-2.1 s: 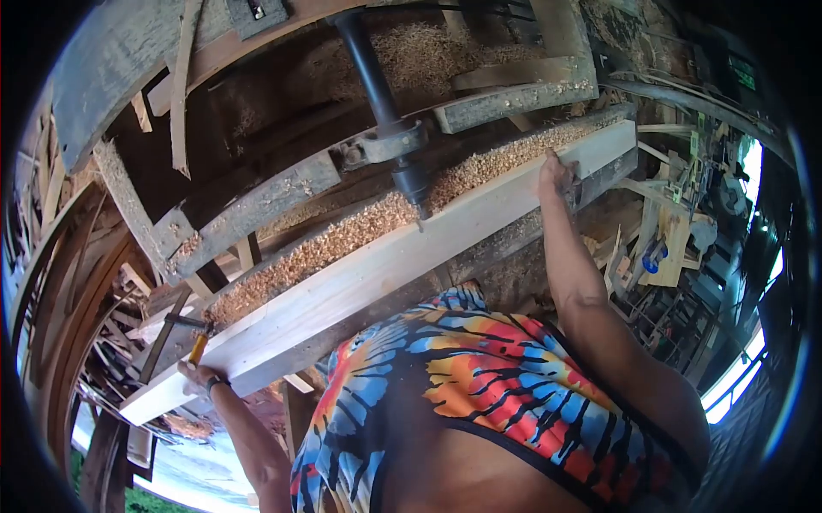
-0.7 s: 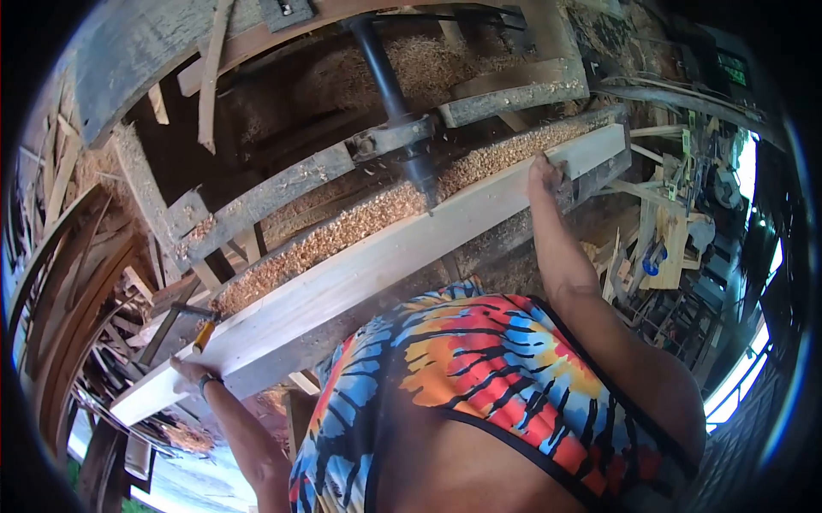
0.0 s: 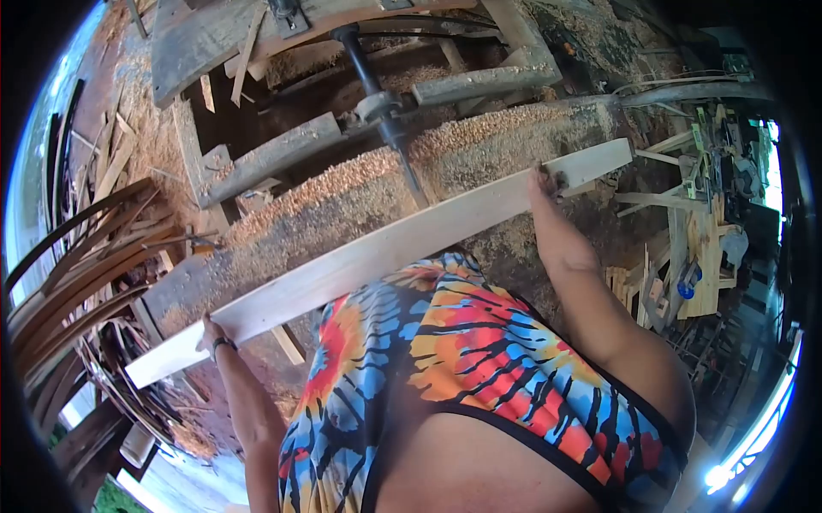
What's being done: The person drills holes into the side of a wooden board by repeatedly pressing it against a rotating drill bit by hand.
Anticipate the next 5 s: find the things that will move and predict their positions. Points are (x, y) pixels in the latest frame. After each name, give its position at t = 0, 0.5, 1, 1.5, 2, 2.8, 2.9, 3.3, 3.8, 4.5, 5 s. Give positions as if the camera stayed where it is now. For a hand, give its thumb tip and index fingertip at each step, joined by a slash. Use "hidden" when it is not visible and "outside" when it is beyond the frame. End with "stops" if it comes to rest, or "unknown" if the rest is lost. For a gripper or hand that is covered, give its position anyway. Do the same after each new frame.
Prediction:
long pale wooden board: (383, 251) (401, 245) (422, 232) (408, 242) (391, 248) (401, 239) (404, 242) (405, 242) (414, 227) (412, 221) (414, 219)
left hand: (205, 311)/(197, 353) (262, 280)/(247, 330) (296, 275)/(267, 308) (443, 283)/(449, 261) (296, 326)/(291, 320) (199, 309)/(209, 312) (212, 307)/(202, 348) (230, 300)/(212, 332) (247, 279)/(226, 315) (245, 270)/(222, 307) (244, 270)/(219, 305)
right hand: (535, 159)/(559, 171) (522, 168)/(538, 155) (533, 168)/(553, 157) (493, 202)/(514, 180) (402, 303)/(380, 280) (528, 169)/(558, 173) (535, 159)/(564, 173) (550, 154)/(580, 170) (565, 144)/(590, 162) stops

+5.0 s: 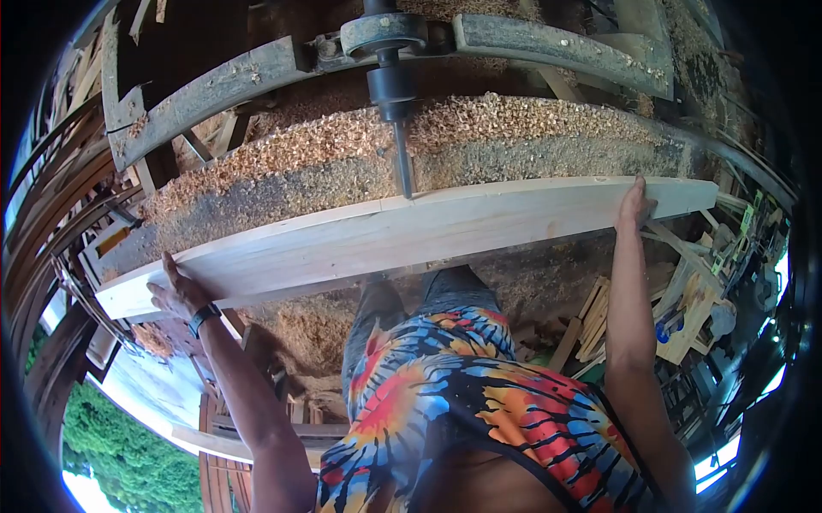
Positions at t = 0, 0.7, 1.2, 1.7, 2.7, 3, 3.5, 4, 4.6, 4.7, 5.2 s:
long pale wooden board: (392, 235) (393, 235) (394, 233) (397, 229) (376, 215) (375, 209) (376, 199) (374, 193) (378, 191) (378, 189) (394, 257)
left hand: (169, 251)/(149, 281) (167, 252)/(149, 282) (168, 251)/(150, 277) (152, 262)/(146, 283) (141, 270)/(139, 268) (140, 266)/(139, 261) (136, 264)/(134, 251) (132, 258)/(128, 249) (218, 212)/(164, 187) (256, 243)/(215, 186) (280, 294)/(246, 249)
right hand: (639, 172)/(650, 204) (638, 174)/(648, 204) (640, 175)/(654, 203) (640, 174)/(652, 202) (641, 167)/(651, 195) (642, 163)/(648, 191) (645, 158)/(653, 187) (648, 151)/(655, 182) (613, 136)/(629, 132) (602, 141)/(608, 138) (597, 211)/(611, 190)

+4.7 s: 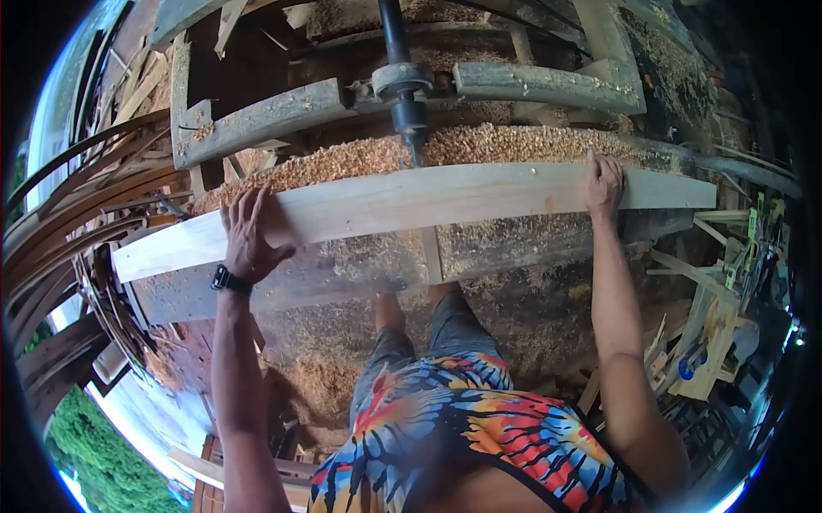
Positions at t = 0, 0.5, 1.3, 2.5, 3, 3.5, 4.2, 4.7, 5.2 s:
long pale wooden board: (398, 201) (410, 257) (410, 241) (408, 239) (410, 236) (415, 231) (411, 229) (412, 225) (411, 217)
left hand: (292, 243)/(266, 185) (306, 296)/(283, 242) (309, 277)/(295, 226) (309, 272)/(297, 222) (308, 270)/(297, 221) (306, 271)/(294, 215) (282, 233)/(257, 219) (279, 230)/(257, 216) (278, 224)/(255, 210)
right hand: (585, 157)/(592, 156) (589, 217)/(599, 197) (596, 204)/(604, 187) (595, 197)/(604, 181) (595, 194)/(603, 179) (596, 191)/(603, 176) (576, 187)/(588, 173) (574, 185)/(587, 174) (574, 180)/(587, 167)

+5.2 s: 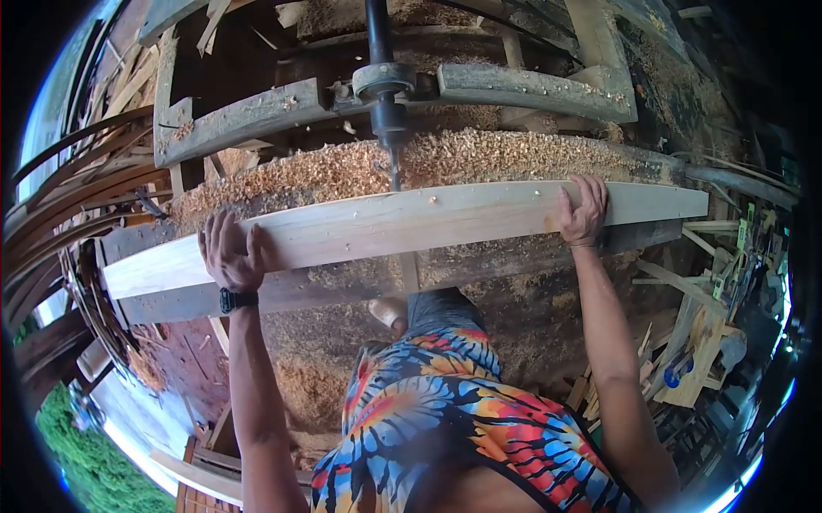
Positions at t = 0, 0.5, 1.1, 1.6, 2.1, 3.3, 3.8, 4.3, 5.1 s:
long pale wooden board: (388, 223) (386, 209) (392, 204) (397, 265) (394, 245) (383, 239) (383, 236) (382, 230) (381, 210)
left hand: (252, 227)/(231, 212) (248, 213)/(228, 199) (249, 203)/(231, 194) (267, 282)/(239, 258) (261, 265)/(236, 239) (260, 261)/(234, 234) (258, 258)/(233, 232) (257, 249)/(231, 223) (249, 225)/(227, 197)
right hand: (560, 188)/(574, 175) (560, 178)/(574, 167) (560, 169)/(574, 159) (562, 218)/(574, 203) (558, 212)/(571, 195) (555, 210)/(568, 192) (556, 209)/(569, 191) (556, 205)/(570, 187) (561, 188)/(570, 171)

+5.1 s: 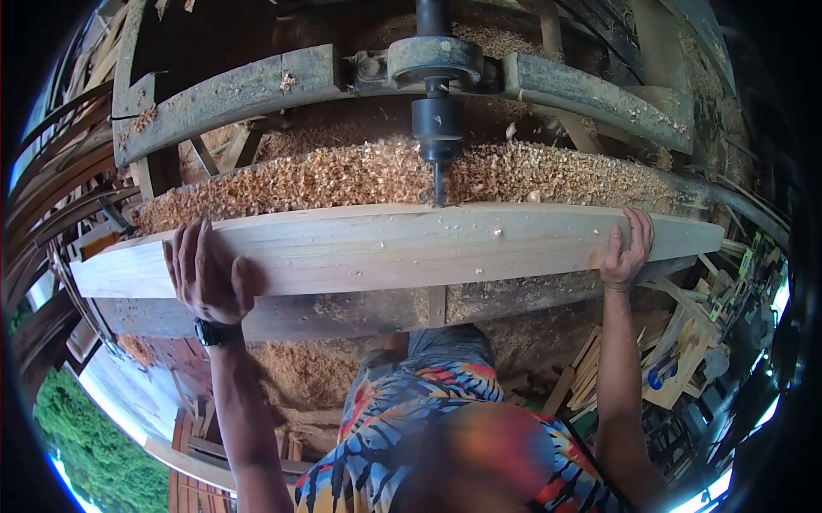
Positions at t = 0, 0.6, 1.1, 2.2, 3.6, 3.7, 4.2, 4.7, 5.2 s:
long pale wooden board: (417, 248) (424, 240) (420, 306) (420, 283) (408, 271) (407, 269) (406, 252) (409, 235) (421, 250)
left hand: (236, 255)/(203, 219) (229, 241)/(203, 207) (256, 329)/(220, 296) (243, 300)/(209, 270) (234, 280)/(201, 248) (231, 276)/(200, 246) (225, 255)/(193, 223) (221, 246)/(191, 213) (227, 246)/(199, 223)
right hand: (615, 226)/(627, 208) (617, 219)/(629, 202) (602, 263)/(617, 242) (605, 250)/(619, 228) (606, 245)/(620, 224) (606, 243)/(620, 222) (611, 233)/(624, 212) (614, 222)/(627, 200) (611, 224)/(626, 208)

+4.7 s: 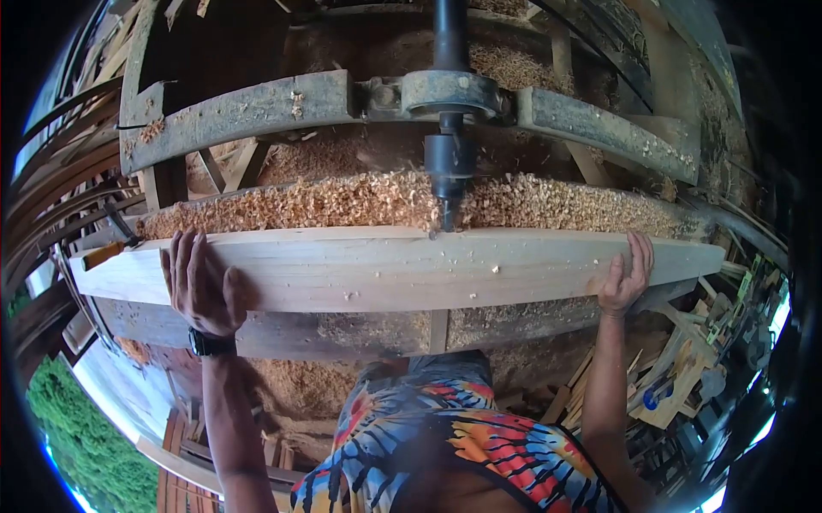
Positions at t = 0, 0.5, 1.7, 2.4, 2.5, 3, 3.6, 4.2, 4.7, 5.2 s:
long pale wooden board: (416, 269) (427, 284) (418, 319) (406, 305) (406, 296) (406, 275) (410, 301) (412, 270) (413, 305) (422, 272)
left hand: (227, 267)/(198, 232) (233, 268)/(206, 243) (160, 295)/(158, 307) (145, 284)/(154, 292) (143, 278)/(151, 286) (160, 261)/(116, 277) (248, 329)/(217, 278) (232, 295)/(211, 230) (256, 330)/(229, 283) (239, 290)/(219, 235)
right hand: (616, 256)/(630, 234) (613, 258)/(629, 242) (641, 247)/(663, 263) (634, 239)/(657, 250) (635, 236)/(657, 249) (640, 222)/(663, 241) (635, 236)/(656, 239) (636, 226)/(653, 236) (628, 242)/(648, 243) (641, 225)/(658, 233)

